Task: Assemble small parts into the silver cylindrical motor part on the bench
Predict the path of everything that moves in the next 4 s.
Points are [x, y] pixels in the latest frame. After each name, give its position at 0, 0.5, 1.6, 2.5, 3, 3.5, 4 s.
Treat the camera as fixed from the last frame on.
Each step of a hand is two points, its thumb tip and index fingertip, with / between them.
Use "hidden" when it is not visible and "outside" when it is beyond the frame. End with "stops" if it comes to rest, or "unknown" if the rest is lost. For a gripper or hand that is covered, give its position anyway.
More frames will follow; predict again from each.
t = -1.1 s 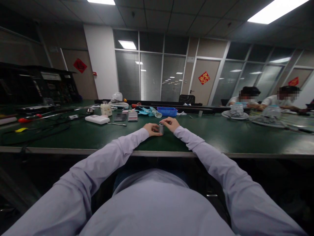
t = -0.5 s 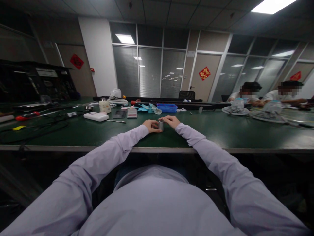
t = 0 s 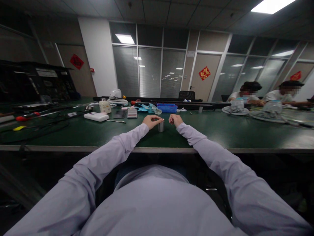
right hand: [165, 117]/[164, 116] [165, 119]/[164, 117] [161, 125]/[160, 124] stops

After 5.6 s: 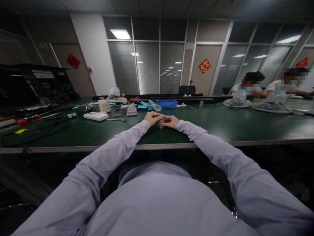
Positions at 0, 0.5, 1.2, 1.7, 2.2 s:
small motor end cap: [162, 116] [157, 111] [156, 114] [161, 115] [160, 113]

